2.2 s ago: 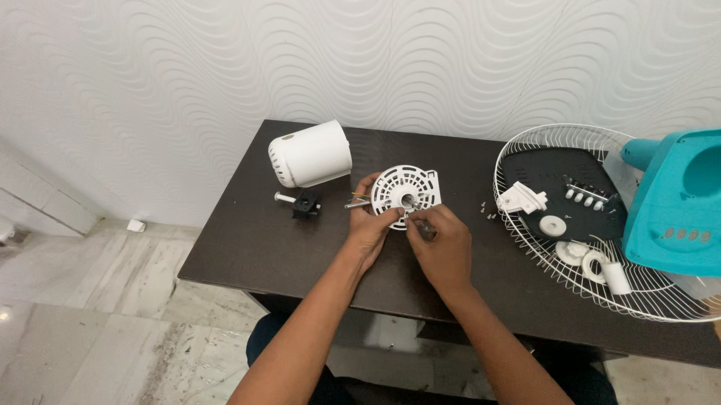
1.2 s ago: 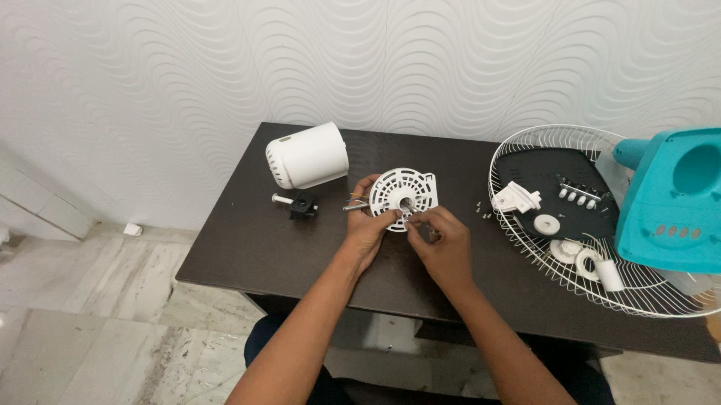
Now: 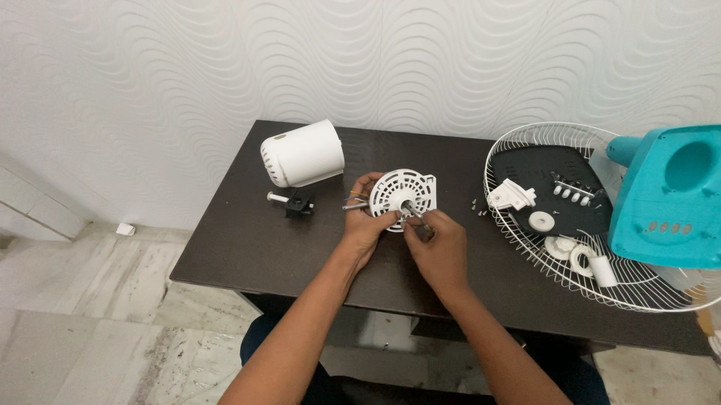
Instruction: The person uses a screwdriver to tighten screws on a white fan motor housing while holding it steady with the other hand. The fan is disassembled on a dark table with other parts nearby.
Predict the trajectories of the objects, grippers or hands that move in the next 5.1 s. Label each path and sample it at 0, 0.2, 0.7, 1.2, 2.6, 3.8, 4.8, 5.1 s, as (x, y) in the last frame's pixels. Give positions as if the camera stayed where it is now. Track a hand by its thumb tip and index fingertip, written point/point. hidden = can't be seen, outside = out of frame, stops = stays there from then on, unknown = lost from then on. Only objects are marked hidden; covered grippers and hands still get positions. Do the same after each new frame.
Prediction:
left hand: (402, 214)/(384, 178) (403, 217)/(386, 178) (401, 213)/(383, 177) (402, 214)/(385, 178) (419, 224)/(392, 182) (417, 223)/(390, 183) (391, 206)/(382, 181) (390, 201)/(388, 182)

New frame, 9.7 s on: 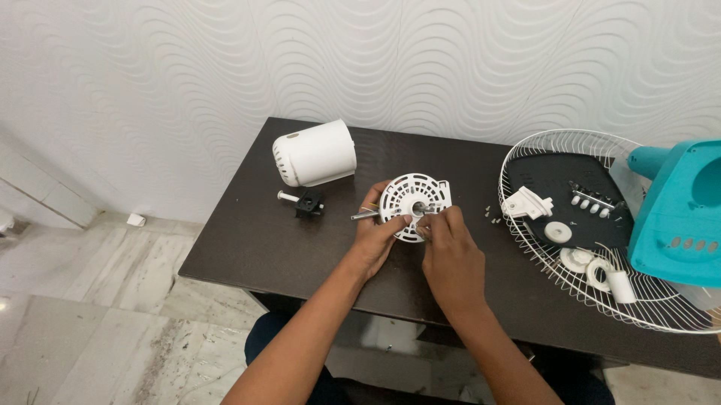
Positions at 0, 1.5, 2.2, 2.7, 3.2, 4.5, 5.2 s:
fan motor with white slotted housing: (412, 207) (415, 190) (414, 191) (416, 192) (425, 196) (426, 200) (424, 202)
green-handled screwdriver: (425, 231) (448, 228) (444, 224) (437, 220) (445, 230) (449, 239) (441, 234)
left hand: (411, 216)/(397, 184) (412, 201)/(403, 166) (414, 199)/(404, 166) (414, 203)/(404, 168) (420, 206)/(414, 169) (422, 213)/(416, 177) (420, 215)/(415, 181)
right hand: (426, 233)/(429, 227) (446, 236)/(445, 220) (441, 232)/(440, 216) (439, 228)/(444, 220) (451, 234)/(460, 234) (444, 241)/(451, 238) (445, 236)/(443, 248)

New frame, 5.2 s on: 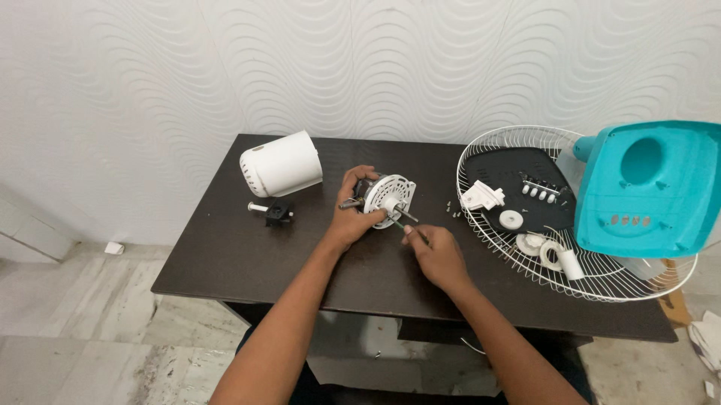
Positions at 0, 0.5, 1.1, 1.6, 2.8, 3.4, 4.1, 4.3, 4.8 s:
fan motor with white slotted housing: (386, 200) (384, 200) (382, 197) (388, 213) (398, 217) (395, 216) (395, 218) (393, 209) (387, 207)
green-handled screwdriver: (406, 230) (402, 230) (409, 234) (416, 233) (422, 225) (420, 228) (443, 214) (448, 215) (408, 220)
left hand: (383, 213)/(376, 182) (382, 213)/(375, 181) (377, 208)/(368, 177) (375, 215)/(379, 184) (397, 237)/(388, 192) (396, 235)/(389, 192) (395, 234)/(386, 192) (393, 231)/(379, 186) (390, 231)/(376, 184)
right hand: (409, 230)/(409, 243) (406, 234)/(410, 232) (405, 238)/(408, 237) (406, 236)/(424, 204) (409, 227)/(419, 204) (405, 228)/(417, 199) (440, 218)/(446, 205) (440, 217)/(445, 214) (386, 218)/(396, 197)

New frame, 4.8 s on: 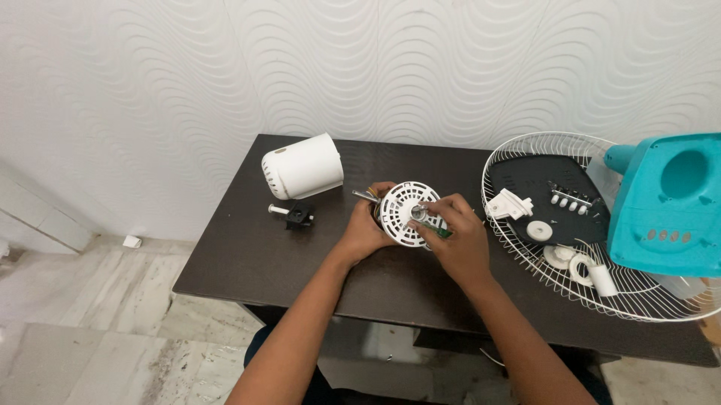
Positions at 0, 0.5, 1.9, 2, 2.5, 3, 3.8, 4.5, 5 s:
fan motor with white slotted housing: (410, 214) (410, 214) (409, 217) (408, 217) (405, 205) (405, 194) (406, 196) stops
left hand: (413, 239)/(400, 189) (414, 241)/(404, 192) (406, 222)/(401, 193) (405, 223)/(400, 192) (403, 213)/(398, 183) (402, 201)/(396, 169) (403, 204)/(395, 171) stops
right hand: (410, 225)/(421, 204) (411, 229)/(420, 208) (414, 231)/(421, 211) (413, 230)/(419, 211) (409, 222)/(416, 199) (435, 231)/(440, 224) (429, 231)/(428, 221) (424, 236)/(432, 231) (425, 235)/(435, 235)

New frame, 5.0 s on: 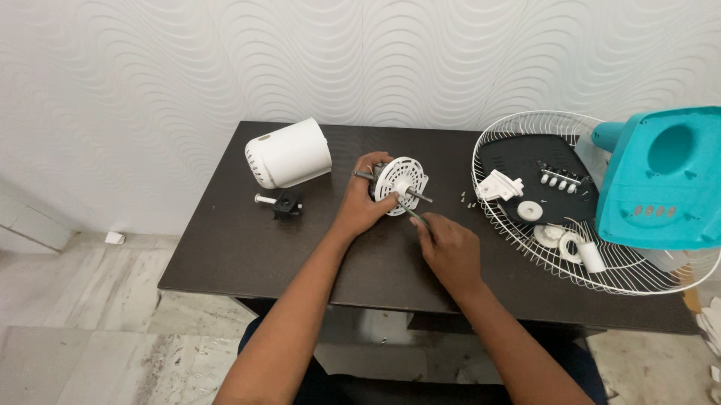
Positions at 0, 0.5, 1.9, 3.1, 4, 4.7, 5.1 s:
right hand: (414, 222)/(424, 222) (415, 221)/(423, 227) (414, 211)/(410, 225) (414, 218)/(417, 212) (416, 223)/(418, 224) (419, 213)/(412, 226) (414, 221)/(420, 218)

